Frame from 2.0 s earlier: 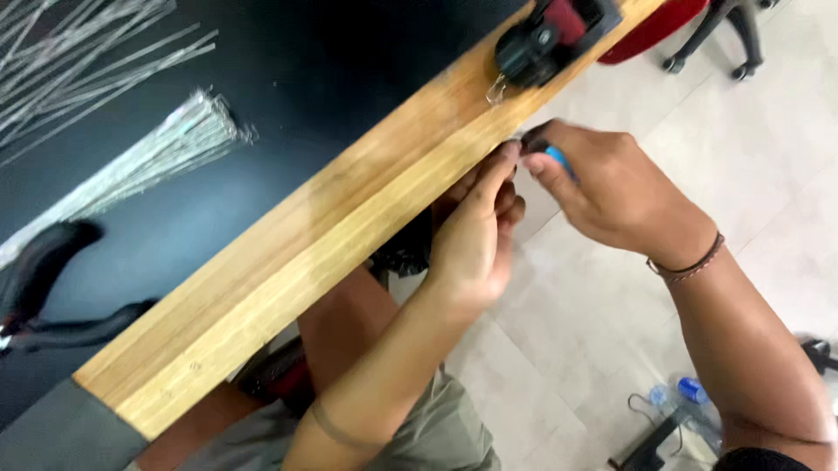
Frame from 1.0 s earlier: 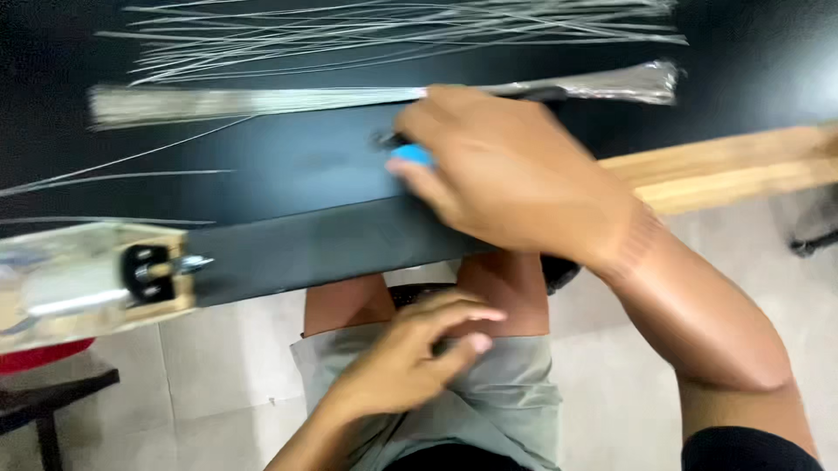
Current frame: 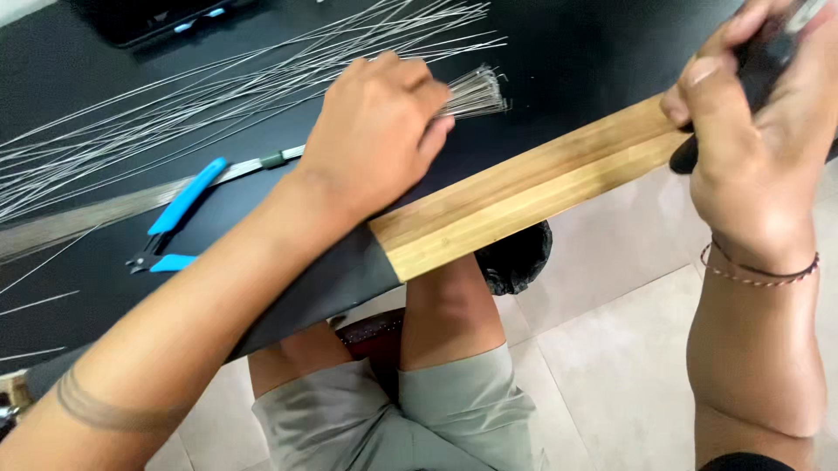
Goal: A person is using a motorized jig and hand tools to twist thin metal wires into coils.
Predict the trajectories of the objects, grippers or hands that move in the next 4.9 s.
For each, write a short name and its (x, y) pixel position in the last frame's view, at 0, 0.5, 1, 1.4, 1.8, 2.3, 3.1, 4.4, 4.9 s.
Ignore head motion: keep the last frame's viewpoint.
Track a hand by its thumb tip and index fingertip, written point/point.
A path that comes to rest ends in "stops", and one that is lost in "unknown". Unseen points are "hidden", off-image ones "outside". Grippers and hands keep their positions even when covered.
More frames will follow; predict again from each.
black-handled flat-nose pliers: (757, 72) (675, 70) (560, 28) (552, 28) (676, 177) (801, 326) (776, 390) (750, 188) (768, 188)
straight core wire with hooked end: hidden (482, 62) (479, 59) (477, 68) (618, 161) (660, 226) (739, 349) (757, 147) (737, 161)
left hand: (449, 129)/(435, 121) (441, 82)/(442, 93) (439, 79)/(440, 89) (444, 85)/(444, 92) (423, 101)/(432, 103) (658, 79)/(655, 95) (742, 328)/(768, 295) (766, 146)/(758, 154) (757, 156)/(742, 160)
right hand: (716, 45)/(740, 37) (637, 66)/(642, 50) (511, 37)/(514, 60) (500, 39)/(528, 70) (749, 158)/(733, 117) (808, 305)/(796, 293) (789, 355)/(761, 351) (752, 138)/(765, 141) (738, 161)/(721, 161)

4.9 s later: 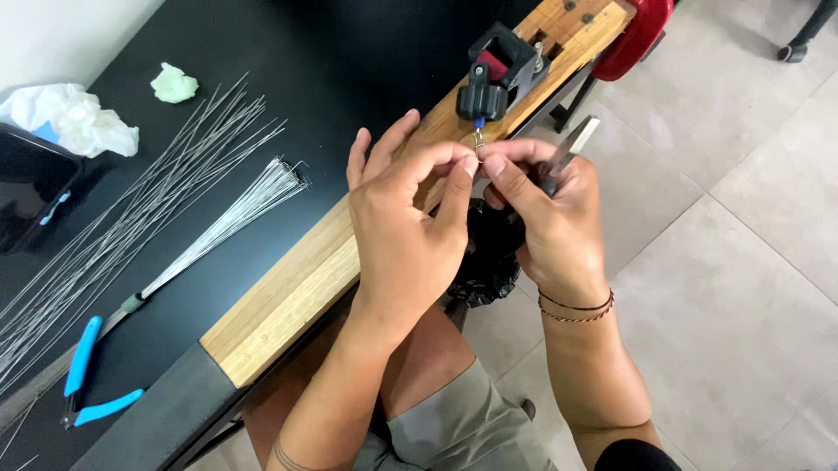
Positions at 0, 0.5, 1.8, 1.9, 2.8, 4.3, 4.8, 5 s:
black-handled flat-nose pliers: (560, 160) (550, 202) (512, 187) (512, 187) (516, 178) (363, 211) stops
straight core wire with hooked end: (477, 162) (465, 163) (448, 171) (450, 176) (460, 167) (143, 419) outside outside
left hand: (468, 162)/(470, 164) (453, 175)/(460, 170) (435, 174)/(449, 188) (440, 179)/(447, 184) (430, 141)/(431, 108) outside outside outside
right hand: (487, 158)/(482, 160) (516, 143)/(495, 142) (477, 195)/(455, 152) (478, 202)/(463, 160) (487, 191)/(509, 162) (354, 210)/(335, 205) outside outside

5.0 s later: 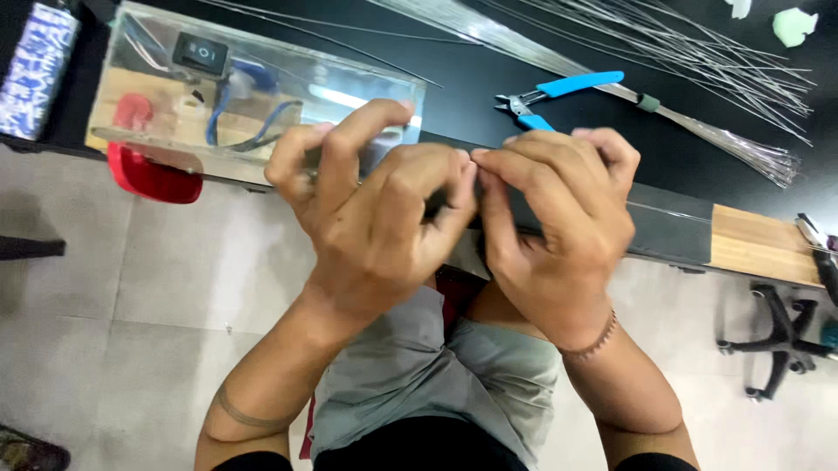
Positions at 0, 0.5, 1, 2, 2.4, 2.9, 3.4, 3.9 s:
black-handled flat-nose pliers: (822, 254) (822, 254) (822, 254) (755, 322) (445, 246) (461, 242) (460, 238) (683, 151)
straight core wire with hooked end: (661, 211) (664, 194) (675, 204) (630, 207) (606, 202) (625, 197) (642, 201) (689, 217)
left hand: (460, 143)/(451, 157) (424, 136)/(453, 140) (479, 166)/(486, 160) (415, 173)/(517, 140) (447, 188)/(536, 134) (455, 144)/(517, 122) (447, 173)/(475, 90) (491, 154)/(473, 165)
right hand: (491, 157)/(478, 168) (490, 143)/(481, 156) (509, 165)/(515, 165) (813, 264)/(749, 295) (449, 216)/(411, 211) (468, 172)/(454, 227) (475, 199)/(432, 243) (687, 150)/(681, 133)

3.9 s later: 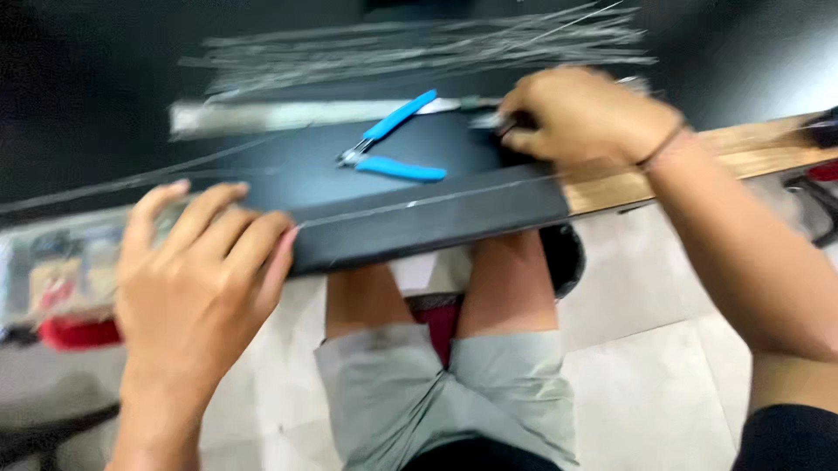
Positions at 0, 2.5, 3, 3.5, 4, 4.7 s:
long fine wrapping wire: hidden outside (802, 69) (623, 195) (443, 322) (325, 257)
right hand: (511, 128)/(509, 113) (715, 299)/(704, 287) unknown

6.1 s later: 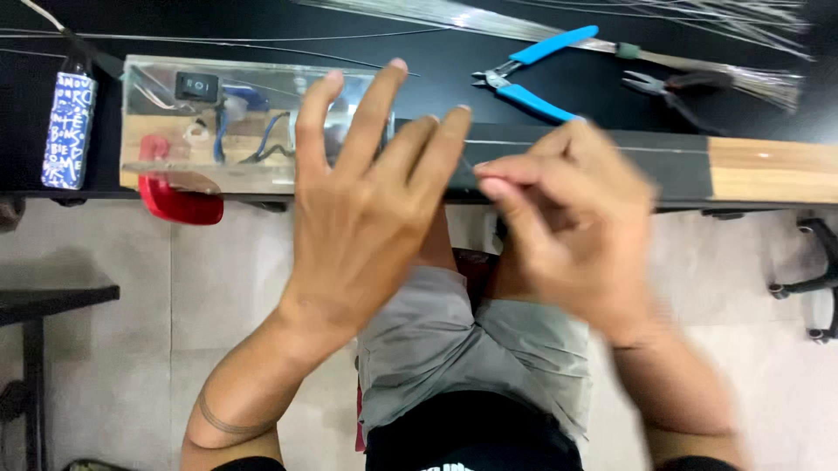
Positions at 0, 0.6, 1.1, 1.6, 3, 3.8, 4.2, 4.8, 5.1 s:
straight core wire with hooked end: (668, 150) (648, 135) (649, 134) (649, 132) (655, 140) (672, 142) stops
long fine wrapping wire: (471, 174) (467, 224) (469, 214) (476, 210) (497, 205) (508, 206) (513, 203) (520, 204) (523, 209)
left hand: (425, 123)/(464, 114) (782, 167)/(795, 176) (761, 160)/(796, 181) (756, 168)/(796, 190) (743, 170)/(797, 186) (769, 163)/(800, 175) (764, 164)/(793, 179) (773, 160)/(801, 176) (782, 162)/(806, 177)
right hand: (472, 189)/(471, 180) (461, 377)/(452, 361) (456, 378)/(438, 359) (464, 377)/(450, 361) (486, 366)/(474, 356) (499, 359)/(498, 371) (503, 356)/(503, 366) (512, 355)/(512, 367) (516, 356)/(512, 360)

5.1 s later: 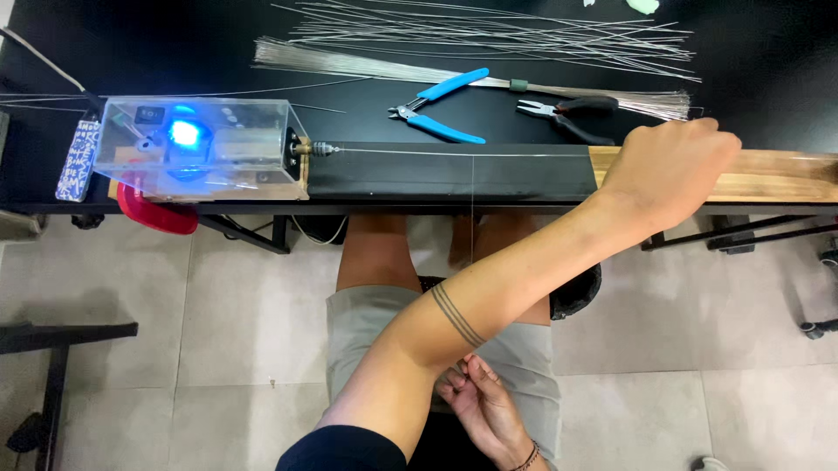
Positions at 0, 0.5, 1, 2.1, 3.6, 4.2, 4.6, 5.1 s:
long fine wrapping wire: (473, 222) (478, 221) (485, 222) (498, 220) (522, 217) (537, 213) (542, 212) (549, 213)
left hand: (680, 161)/(703, 173) (676, 166)/(703, 176) (685, 164)/(713, 176) (709, 162)/(724, 173) (743, 163)/(744, 173) (751, 164)/(750, 176) (752, 162)/(754, 178) (768, 158)/(762, 174)
right hand: (472, 362)/(469, 367) (480, 360)/(474, 360) (488, 360)/(480, 357) (505, 362)/(496, 357) (527, 363)/(520, 357) (540, 362)/(532, 357) (549, 364)/(540, 358) (555, 362)/(548, 357)

